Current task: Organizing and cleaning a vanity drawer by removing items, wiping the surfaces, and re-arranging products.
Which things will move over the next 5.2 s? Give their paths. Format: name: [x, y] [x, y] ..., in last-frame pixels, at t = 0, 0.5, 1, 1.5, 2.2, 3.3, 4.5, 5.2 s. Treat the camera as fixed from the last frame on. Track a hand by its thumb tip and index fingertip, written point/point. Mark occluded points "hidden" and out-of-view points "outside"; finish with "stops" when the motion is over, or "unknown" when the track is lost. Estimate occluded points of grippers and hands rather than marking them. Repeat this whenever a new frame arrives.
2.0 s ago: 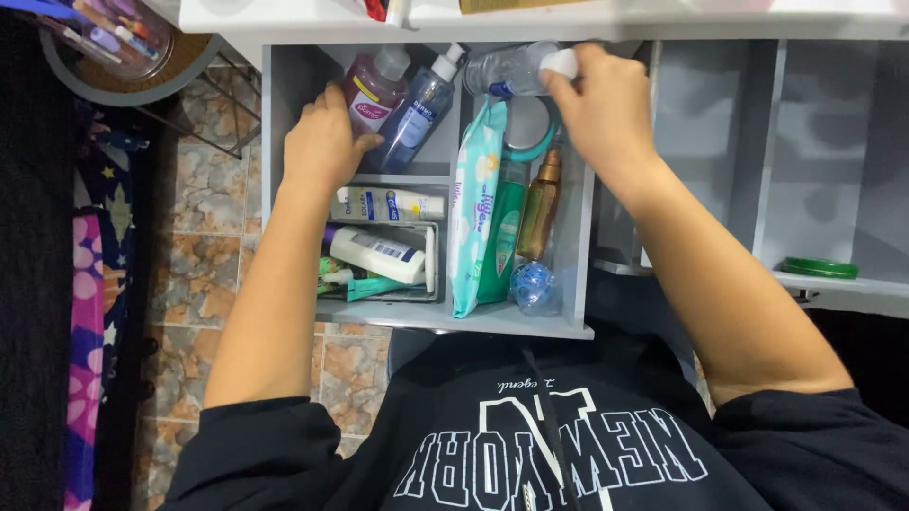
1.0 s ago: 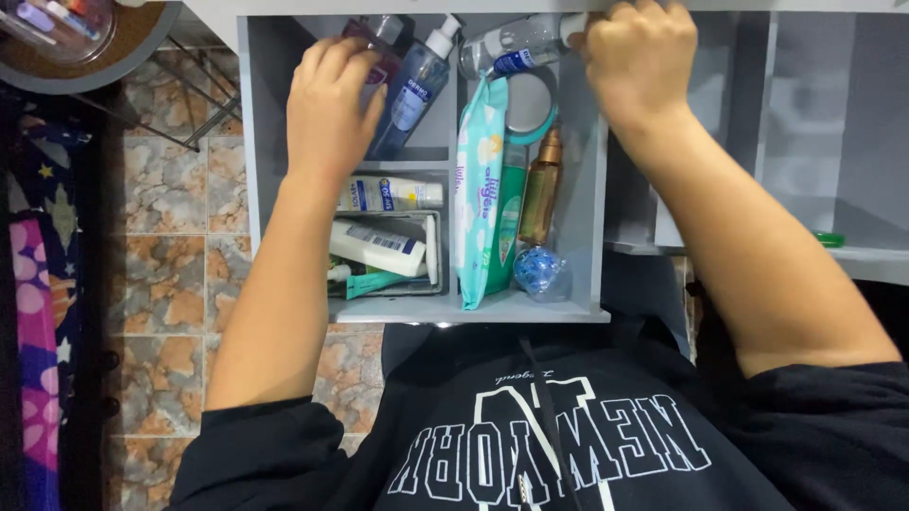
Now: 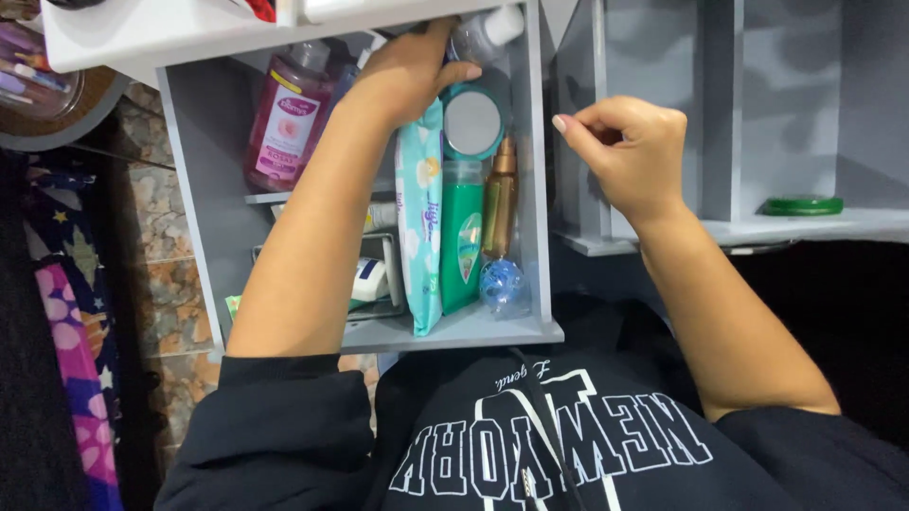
gray drawer with toiletries: [372, 192] [372, 192] [362, 195] [367, 173] [355, 120] [353, 78] [351, 194] [348, 113]
clear bottle with white cap and blue label: [480, 40] [474, 31] [446, 60] hidden hidden hidden hidden hidden
left hand: [477, 73]/[453, 17] [478, 73]/[437, 33] [347, 347]/[347, 330] [351, 298]/[343, 284] [327, 142]/[174, 95] [410, 87]/[380, 99] [422, 307]/[393, 288] [412, 142]/[379, 146]
right hand: [560, 116]/[575, 121] [561, 110]/[574, 116] [509, 332]/[501, 320] [515, 274]/[516, 258] [481, 109]/[496, 71] [498, 193]/[512, 185] [542, 184]/[552, 212] [542, 190]/[566, 218]

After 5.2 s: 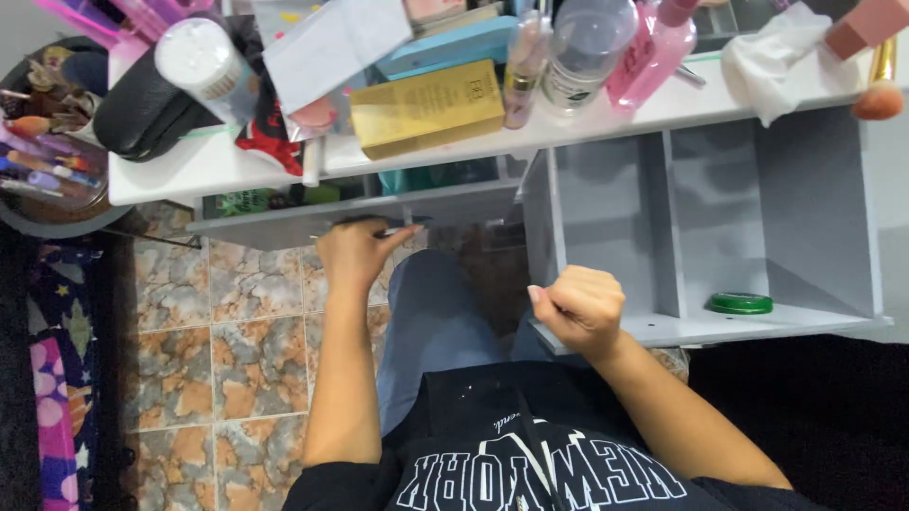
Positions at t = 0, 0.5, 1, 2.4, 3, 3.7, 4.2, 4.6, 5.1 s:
gray drawer with toiletries: [362, 210] [362, 200] [391, 193] [370, 297] [353, 313] stops
round green tin: [740, 302] [740, 302] [740, 302] [528, 350] [266, 383] [293, 389] [200, 355] [182, 353] [154, 365]
left hand: [417, 233]/[386, 233] [414, 211]/[386, 213] [555, 281]/[520, 231] [435, 386]/[424, 381] [418, 410]/[404, 394] stops
right hand: [532, 286]/[553, 309] [544, 311]/[565, 329] [878, 340]/[877, 339] [586, 333]/[529, 321] [369, 358]/[323, 351] [371, 344]/[361, 340] [327, 322]/[315, 308] [283, 324]/[276, 301] [351, 304]/[357, 305]

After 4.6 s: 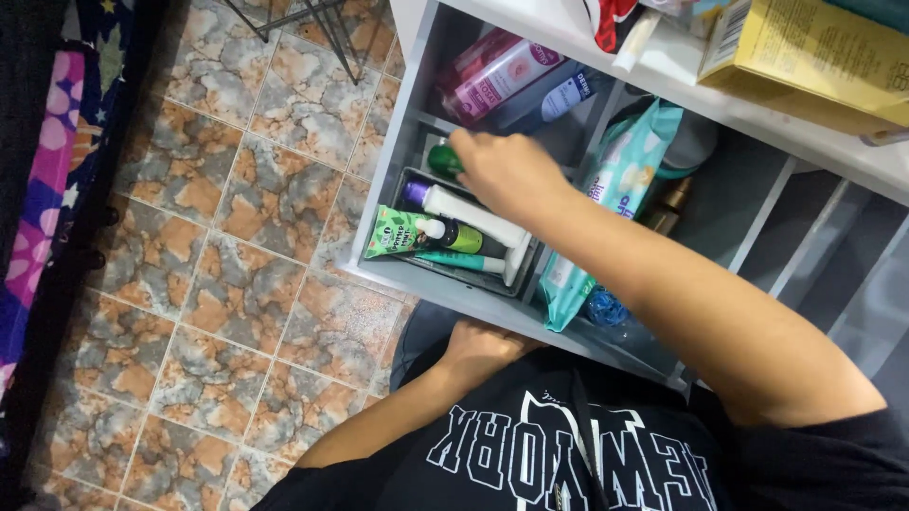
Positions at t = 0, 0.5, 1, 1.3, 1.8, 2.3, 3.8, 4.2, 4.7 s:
gray drawer with toiletries: [547, 206] [542, 205] [544, 204] [542, 206] [542, 204] [591, 195] [657, 111] stops
gray two-compartment drawer: [831, 291] [831, 291] [831, 291] [831, 291] [831, 291] [831, 291] [826, 321] [829, 334] [839, 341]
white sunscreen tube with blue and yellow label: [435, 146] [478, 166] [478, 155] [466, 185] [474, 171] [525, 153] hidden hidden hidden
left hand: [543, 339]/[538, 321] [543, 338]/[539, 322] [544, 338]/[536, 316] [545, 338]/[541, 315] [544, 335]/[535, 319] [584, 328]/[568, 319] [755, 263]/[722, 214] [771, 414]/[815, 363] [736, 429]/[743, 422]
right hand: [460, 179]/[468, 149] [531, 196]/[533, 200] [533, 183]/[539, 162] [524, 215]/[540, 191] [531, 180]/[534, 170] outside/[886, 363] outside outside outside

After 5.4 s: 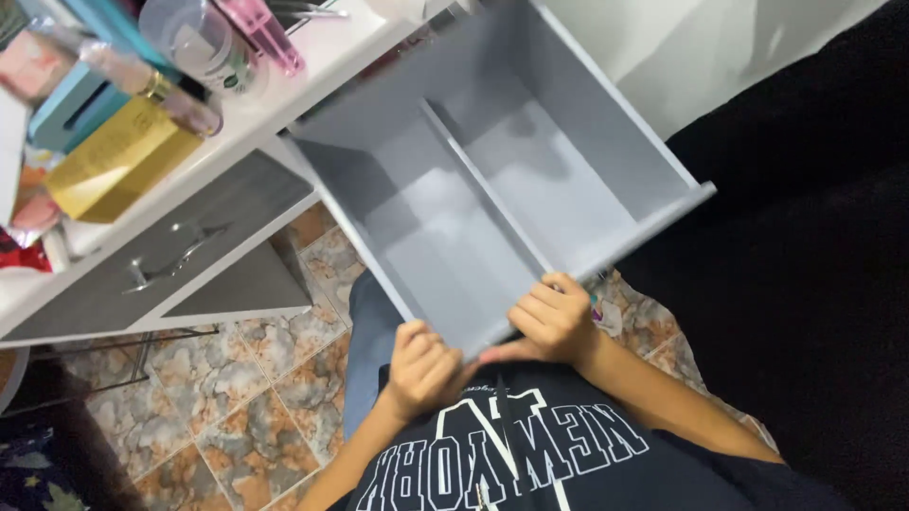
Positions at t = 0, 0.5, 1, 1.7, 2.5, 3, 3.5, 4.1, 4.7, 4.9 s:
gray two-compartment drawer: [490, 192] [512, 246] [533, 277] [591, 203] [578, 187] [595, 204] [600, 191] [693, 192] [544, 270] [518, 262]
left hand: [476, 357]/[459, 356] [489, 382]/[476, 369] [390, 302]/[355, 263] [447, 179]/[403, 166] [713, 206]/[743, 135] [539, 178]/[511, 122] [605, 280]/[597, 206] [554, 237]/[520, 153] [450, 333]/[406, 257] [408, 353]/[366, 277]
right hand: [473, 349]/[528, 325] [484, 384]/[530, 356] [636, 326]/[660, 316] [784, 236]/[748, 203] [782, 211]/[727, 173] [775, 224]/[710, 190] [779, 221]/[715, 187] [781, 230]/[747, 239] [511, 410]/[539, 400] [485, 410]/[482, 403]

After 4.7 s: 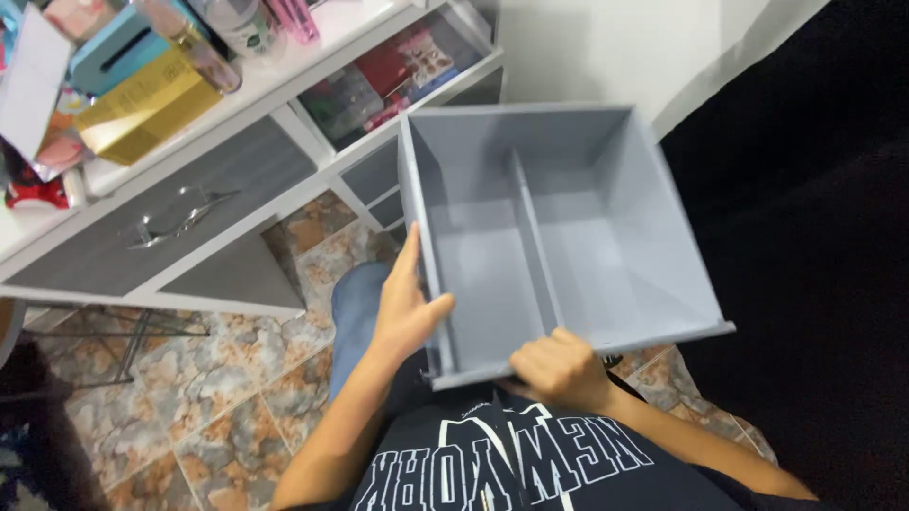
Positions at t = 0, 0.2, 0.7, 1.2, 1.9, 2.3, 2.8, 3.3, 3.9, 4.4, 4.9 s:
gray two-compartment drawer: [547, 244] [520, 231] [466, 208] [460, 186] [472, 181] stops
white wet wipe: outside outside outside outside [506, 230] [487, 254] [441, 255] [433, 254] [458, 224] [472, 230] [444, 223]
left hand: [452, 296]/[417, 221] [409, 312]/[377, 234] [370, 290]/[342, 228] [363, 284]/[334, 221] [375, 274]/[369, 212] [443, 211]/[445, 214] [401, 209]/[416, 219] [380, 207]/[398, 198] [393, 214]/[406, 224] [398, 210]/[411, 210] [462, 251]/[439, 178]
right hand: [506, 380]/[535, 371] [480, 375]/[478, 367] [439, 339]/[433, 334] [448, 115]/[447, 112] [502, 152]/[493, 184] [484, 188]/[480, 222] [453, 220]/[451, 219] [461, 215]/[463, 212] [501, 173]/[501, 179] [508, 151]/[498, 155] [455, 207]/[444, 191]

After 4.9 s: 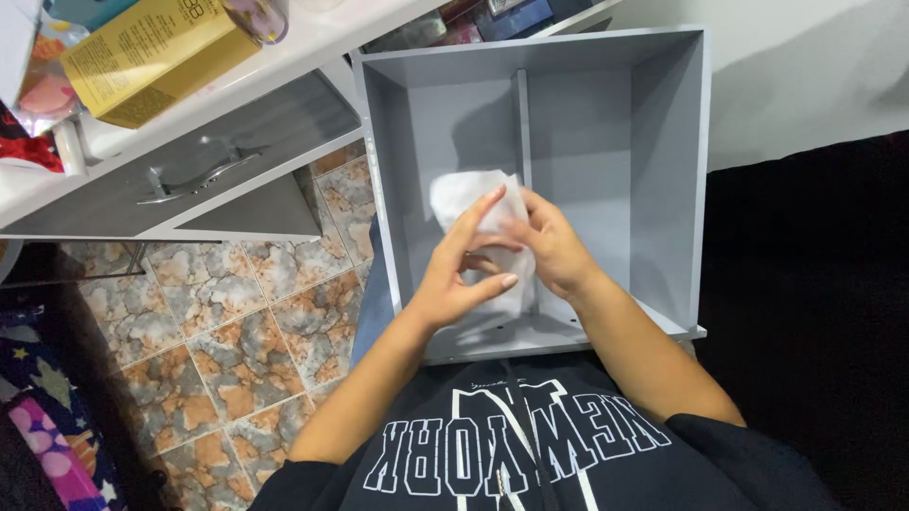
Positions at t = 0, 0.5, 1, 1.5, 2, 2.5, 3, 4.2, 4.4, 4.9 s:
white wet wipe: [483, 220] [451, 225] [426, 166] [474, 292] [515, 270] [431, 303] [462, 130] [587, 89] [641, 89] [648, 238]
left hand: [511, 281]/[497, 193] [417, 300]/[379, 242] [408, 307]/[379, 242] [404, 297]/[371, 238] [407, 287]/[368, 234] [407, 280]/[370, 231] [406, 284]/[368, 235] [412, 304]/[386, 241] [416, 298]/[387, 239] [420, 287]/[389, 225]
right hand: [506, 220]/[494, 194] [464, 247]/[454, 214] [424, 154]/[421, 144] [465, 310]/[467, 305] [522, 308]/[519, 302] [450, 313]/[424, 313] [484, 150]/[479, 138] [552, 97]/[542, 81] [599, 92]/[606, 75] [608, 250]/[608, 252]

